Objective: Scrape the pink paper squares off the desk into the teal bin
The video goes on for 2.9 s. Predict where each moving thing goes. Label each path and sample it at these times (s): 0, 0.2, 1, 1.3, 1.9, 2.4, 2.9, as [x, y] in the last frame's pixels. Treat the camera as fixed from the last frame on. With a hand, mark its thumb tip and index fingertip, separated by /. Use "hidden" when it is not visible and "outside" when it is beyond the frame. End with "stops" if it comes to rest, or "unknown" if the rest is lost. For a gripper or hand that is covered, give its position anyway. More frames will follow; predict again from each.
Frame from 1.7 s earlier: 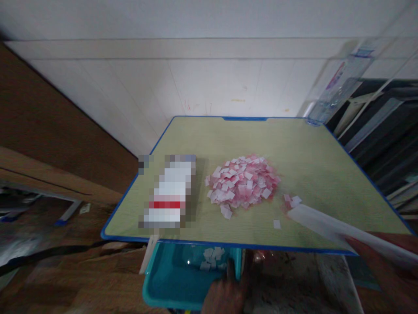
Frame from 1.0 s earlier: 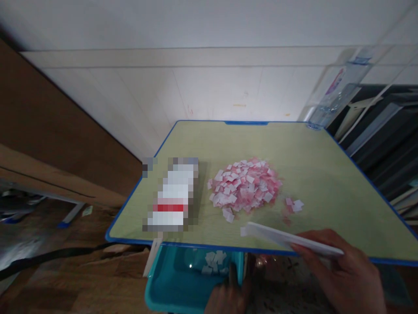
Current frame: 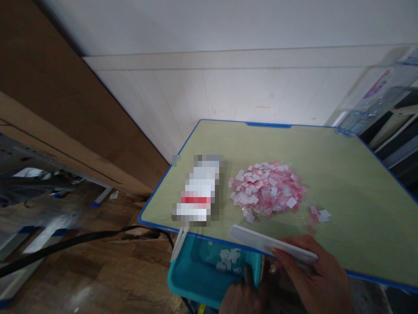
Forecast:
white plastic scraper: [272, 245] [296, 242] [295, 241] [310, 241] [300, 242] [291, 235] [289, 233]
teal plastic bin: [215, 271] [215, 271] [213, 276] stops
small clump of white paper squares: [248, 215] [248, 215] [246, 221] [246, 229] [244, 232] stops
left hand: [259, 290]/[270, 267] [260, 291]/[272, 267] [260, 299]/[272, 272] [261, 304]/[271, 278] stops
right hand: [277, 249]/[275, 251] [303, 243]/[301, 243] [299, 243]/[299, 244] [312, 242]/[317, 244] [306, 241]/[310, 242] [298, 238]/[305, 239] [296, 240]/[300, 236]

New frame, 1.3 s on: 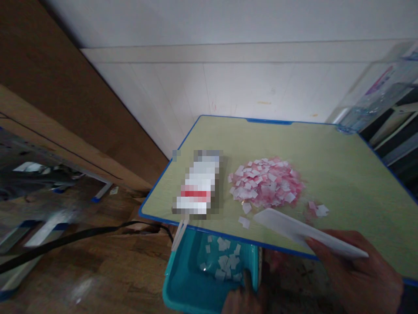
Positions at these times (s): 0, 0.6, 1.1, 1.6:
white plastic scraper: [307, 234] [297, 235] [289, 229] [287, 227]
right hand: [309, 234]/[314, 237] [303, 234]/[307, 235] [296, 231]/[302, 232] [294, 232]/[298, 229]

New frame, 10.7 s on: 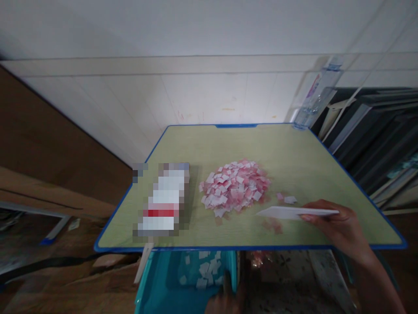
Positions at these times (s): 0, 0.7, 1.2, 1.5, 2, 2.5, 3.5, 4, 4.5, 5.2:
white plastic scraper: [297, 213] [304, 225] [287, 220] [295, 228] [306, 243] [309, 221] [304, 213] [300, 220] [312, 235] [345, 212]
small clump of pink paper squares: [272, 226] [277, 237] [279, 238] [281, 240] hidden hidden hidden hidden hidden hidden
right hand: [301, 217]/[300, 216] [308, 228]/[306, 227] [290, 222]/[288, 223] [299, 229]/[296, 229] [313, 248]/[306, 247] [312, 226]/[308, 222] [312, 216]/[314, 217] [307, 220]/[304, 217] [317, 236]/[318, 238] [350, 220]/[355, 215]

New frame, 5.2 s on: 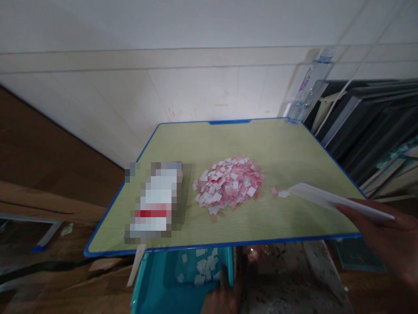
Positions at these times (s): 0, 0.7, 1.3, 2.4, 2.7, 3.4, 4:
white plastic scraper: [336, 203] [329, 213] [309, 219] [242, 234] [245, 226] [240, 229] [237, 235]
teal plastic bin: [183, 281] [183, 281] [184, 282] [193, 284] stops
small clump of white paper squares: [283, 194] [273, 207] [256, 212] [195, 236] [198, 236] [196, 240] [192, 247]
right hand: [340, 211]/[346, 205] [334, 224]/[335, 219] [312, 226]/[312, 222] [245, 237]/[241, 238] [249, 230]/[250, 229] [243, 233]/[245, 232] [241, 240]/[241, 241]

